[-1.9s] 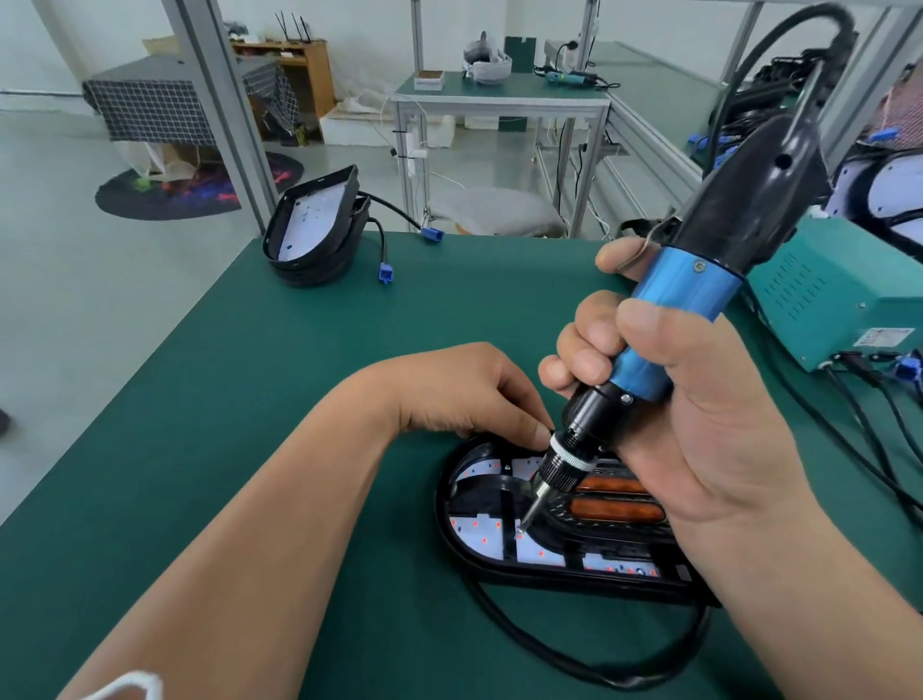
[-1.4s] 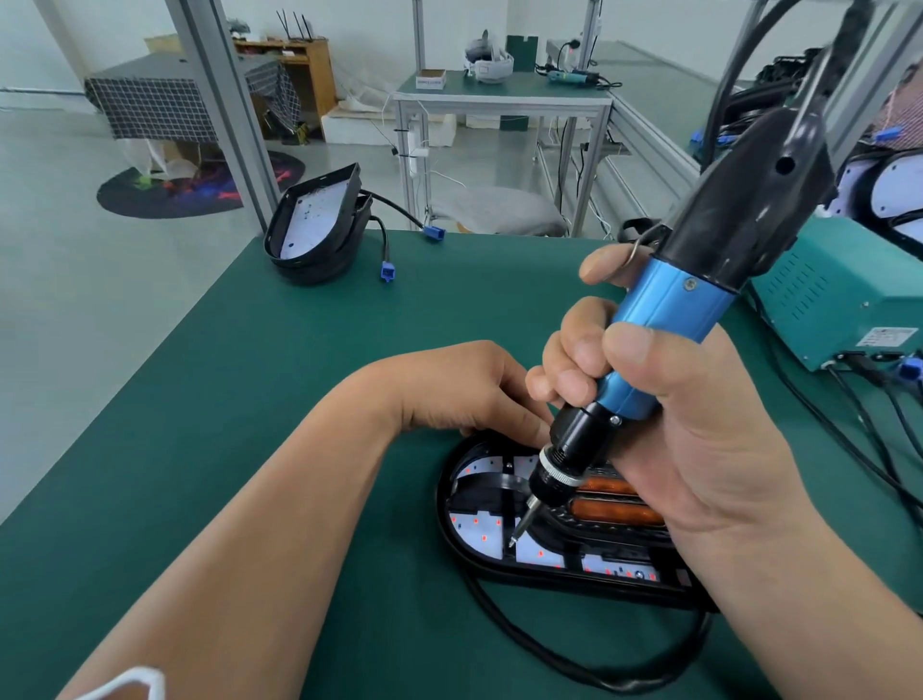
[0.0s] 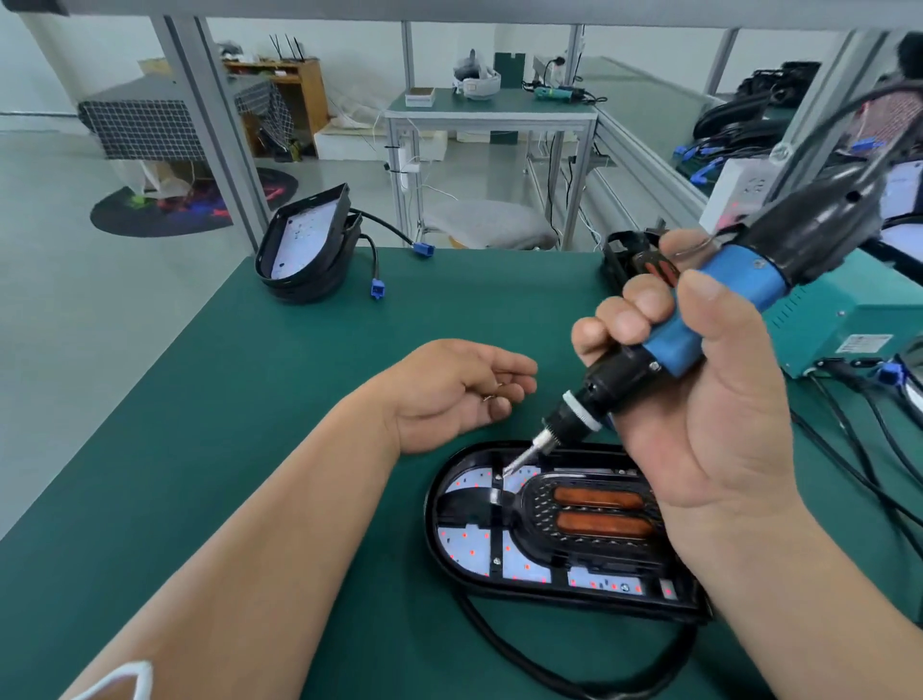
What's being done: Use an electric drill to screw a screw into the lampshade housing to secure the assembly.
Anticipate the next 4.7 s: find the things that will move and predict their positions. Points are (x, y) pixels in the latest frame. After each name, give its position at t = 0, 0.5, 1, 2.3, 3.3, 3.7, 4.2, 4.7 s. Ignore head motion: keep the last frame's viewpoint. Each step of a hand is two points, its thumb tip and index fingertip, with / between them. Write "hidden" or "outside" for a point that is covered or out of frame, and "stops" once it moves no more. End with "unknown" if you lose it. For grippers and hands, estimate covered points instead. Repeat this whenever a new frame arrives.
blue and black electric screwdriver: (718, 300) (744, 321) (742, 322) (757, 318) (747, 316) (751, 321) (748, 322) (743, 323)
small silver screw: hidden (505, 397) (504, 382) (546, 397) (549, 403) (548, 396) (547, 401) (548, 404)
left hand: (489, 401)/(534, 385) (520, 382)/(540, 373) (517, 354)/(533, 376) (536, 401)/(559, 393) (547, 404)/(555, 393) (546, 403)/(559, 391) (538, 405)/(554, 395) (545, 410)/(555, 397)
right hand: (661, 287)/(664, 257) (720, 277)/(739, 268) (720, 277)/(740, 267) (725, 278)/(750, 266) (709, 275)/(732, 272) (721, 278)/(744, 275) (713, 280)/(740, 276) (713, 277)/(733, 278)

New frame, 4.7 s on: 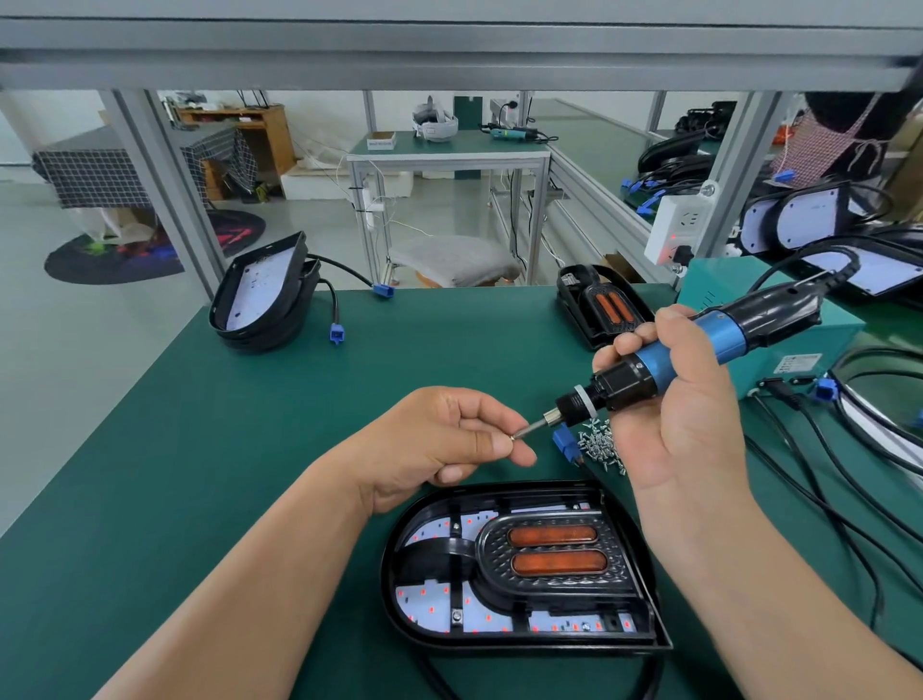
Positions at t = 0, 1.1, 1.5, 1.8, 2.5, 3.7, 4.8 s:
blue and black electric screwdriver: (678, 357) (714, 350) (761, 407) (762, 404) (793, 407) (811, 374) (767, 439)
assembled black lampshade with orange strips: (522, 566) (518, 562) (516, 558) (516, 548) (518, 551) (518, 557) (514, 545)
small silver screw: (512, 439) (543, 428) (599, 557) (605, 578) (610, 598) (611, 606) hidden
left hand: (502, 451)/(512, 436) (519, 470)/(514, 476) (520, 489)/(516, 489) (516, 480)/(513, 477) (524, 481)/(518, 487) (525, 486)/(520, 488) (529, 473)/(514, 478)
right hand: (647, 314)/(665, 315) (701, 295)/(705, 309) (737, 346)/(724, 349) (737, 352)/(720, 345) (743, 393)/(716, 352) (839, 318)/(757, 325) (710, 447)/(746, 417)

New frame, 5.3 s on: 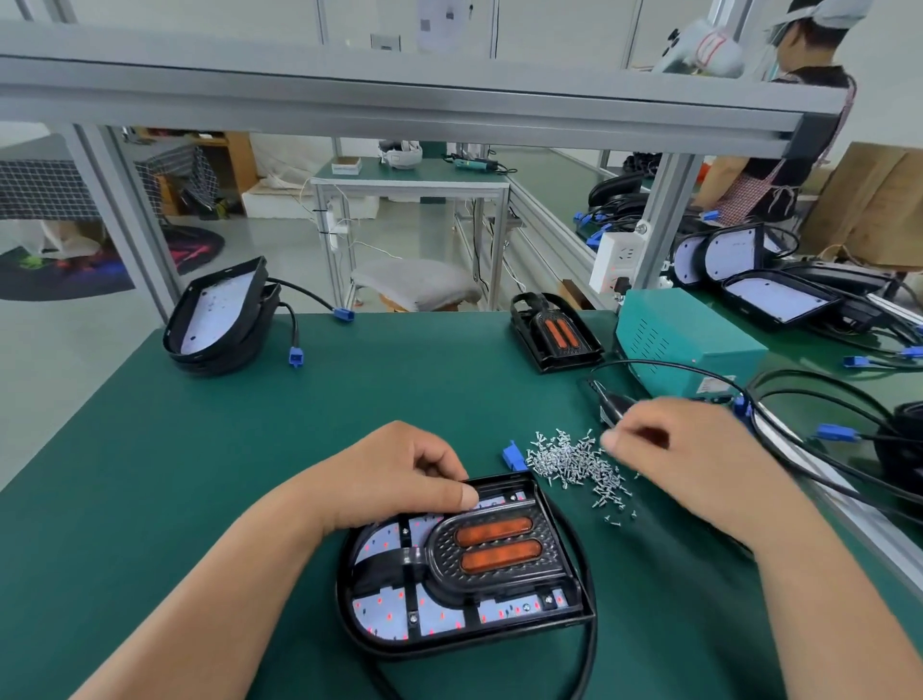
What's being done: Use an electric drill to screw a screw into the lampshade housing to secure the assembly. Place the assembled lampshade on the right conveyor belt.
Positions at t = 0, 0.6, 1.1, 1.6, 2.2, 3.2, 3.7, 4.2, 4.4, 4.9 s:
assembled black lampshade with orange strips: (464, 563) (472, 556) (507, 521) (485, 425) (533, 384) outside outside outside outside outside
left hand: (480, 495)/(468, 495) (486, 482)/(476, 483) (484, 447)/(462, 454) (432, 394)/(413, 413) (424, 369)/(429, 398) (417, 434)/(439, 411) (420, 429)/(453, 420) (424, 447)/(447, 420) (423, 445)/(443, 419) (431, 435)/(450, 409)
right hand: (603, 434)/(619, 452) (547, 487)/(554, 495) (529, 447)/(513, 444) (544, 405)/(532, 390) (569, 411)/(553, 375) outside outside outside outside outside

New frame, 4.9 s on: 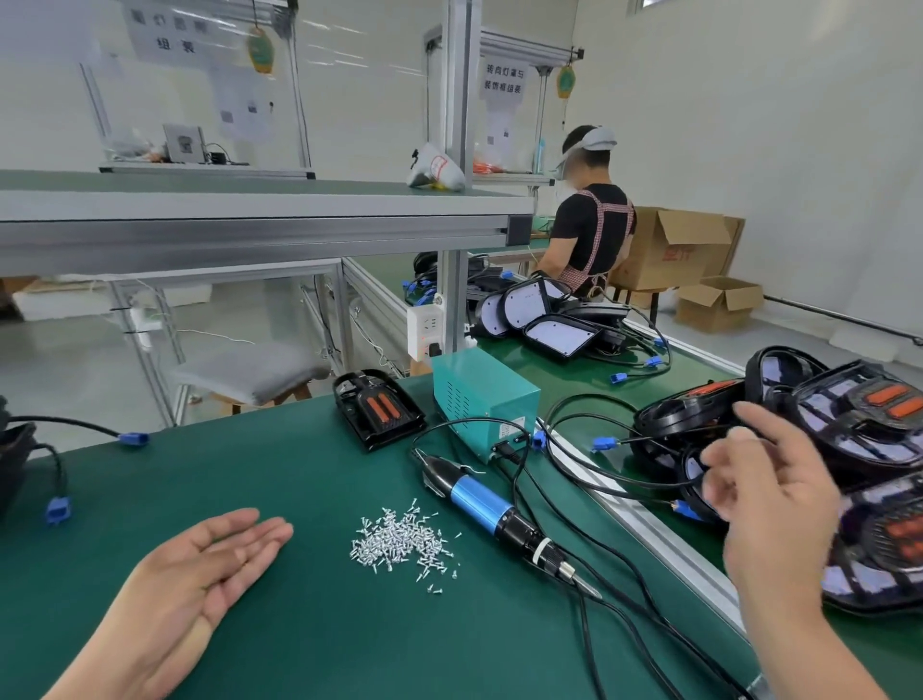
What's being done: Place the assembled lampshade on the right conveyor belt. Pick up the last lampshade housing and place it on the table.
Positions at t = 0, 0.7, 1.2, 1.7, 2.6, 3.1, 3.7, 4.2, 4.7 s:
black lampshade housing with white LED board: (9, 450) (9, 450) (9, 450) (9, 450) (9, 450) (9, 450) (9, 450) outside outside
left hand: (240, 560)/(262, 523) (226, 546)/(240, 506) (220, 536)/(225, 503) (223, 553)/(229, 523) (174, 542)/(188, 530) (191, 545)/(231, 526) (136, 558)/(165, 530) (136, 557)/(146, 531) (137, 553)/(160, 519)
right hand: (740, 434)/(738, 407) (263, 550)/(268, 581) (226, 548)/(236, 571) (226, 580)/(225, 606) (201, 642)/(223, 628) (178, 545)/(186, 547) outside/(32, 487) outside (64, 418)/(70, 417)

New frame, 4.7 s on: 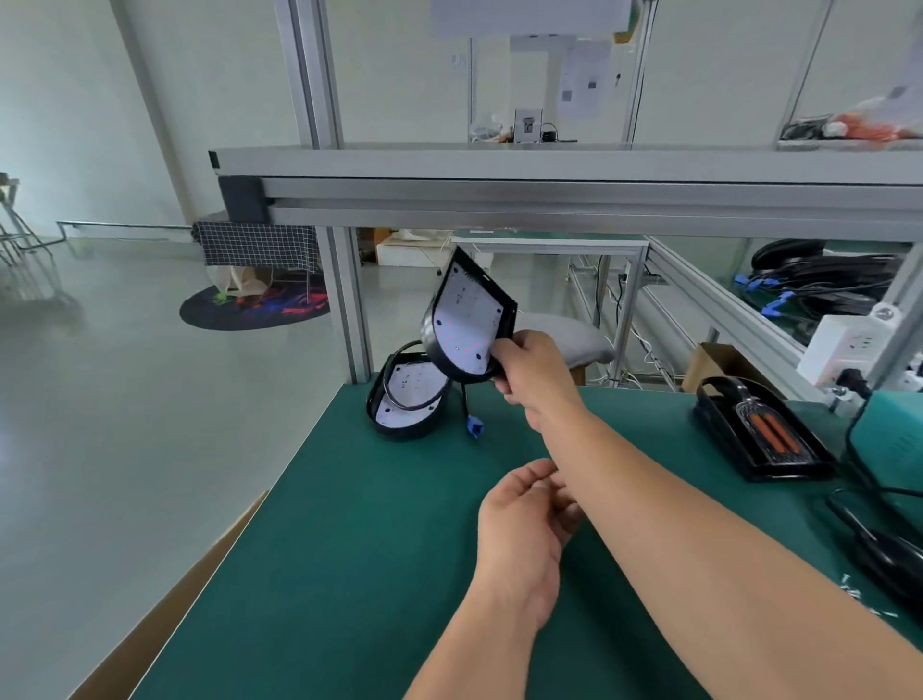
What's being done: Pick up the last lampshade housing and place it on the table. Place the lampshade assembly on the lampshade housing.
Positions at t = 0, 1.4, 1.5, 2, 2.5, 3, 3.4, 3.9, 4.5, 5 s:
black lampshade housing with white LED board: (469, 318) (748, 507) (758, 497) (611, 504) (561, 530) (530, 584) (600, 624) (616, 639) (620, 631) (637, 662)
left hand: (547, 495)/(564, 471) (523, 476)/(537, 455) (520, 487)/(536, 474) (491, 484)/(492, 514) (541, 520)/(504, 538) (516, 561)/(502, 565) (587, 587)/(564, 575) (600, 606)/(579, 590) (605, 573)/(591, 542) (622, 607)/(601, 599)
right hand: (501, 355)/(510, 357) (739, 583)/(708, 553) (730, 563)/(717, 555) (642, 549)/(664, 571) (656, 534)/(654, 534) (688, 539)/(675, 511) (703, 592)/(702, 589) (765, 633)/(769, 660) (757, 443)/(796, 431) (743, 454)/(798, 444)

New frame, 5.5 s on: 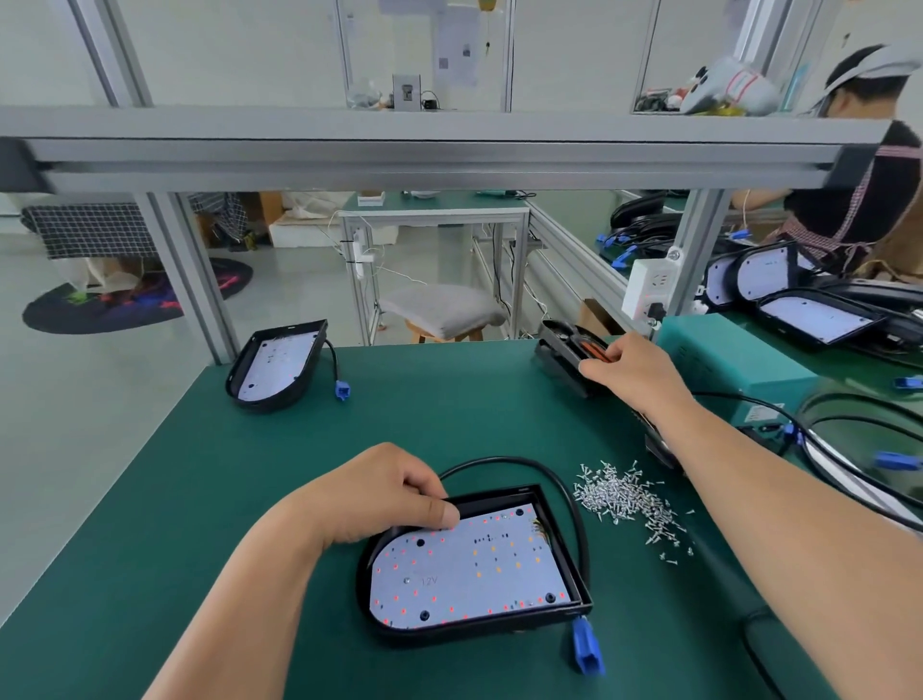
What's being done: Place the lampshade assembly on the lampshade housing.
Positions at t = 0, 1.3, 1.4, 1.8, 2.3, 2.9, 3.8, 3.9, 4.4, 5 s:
black lampshade housing with white LED board: (470, 566) (466, 575) (465, 575) (462, 583) (458, 582) (460, 583) (480, 601) (483, 602) (467, 583) (511, 534)
black lampshade insert with orange strips: (583, 354) (487, 552) (485, 552) (485, 559) (475, 566) (480, 569) (502, 570) (506, 573) (478, 566) (521, 526)
left hand: (458, 516)/(442, 522) (456, 477)/(426, 513) (457, 496)/(431, 517) (452, 510)/(451, 511) (469, 480)/(433, 517) (467, 489)/(432, 517) (539, 484)/(515, 497) (535, 487)/(510, 497) (478, 430)/(481, 451) (438, 508)/(392, 542)
right hand: (583, 369)/(609, 372) (579, 600)/(505, 518) (575, 601)/(501, 521) (547, 600)/(493, 529) (546, 613)/(491, 539) (561, 542)/(513, 497) (611, 446)/(621, 457) (619, 438)/(629, 451) (575, 479)/(564, 461) (555, 534)/(550, 457)

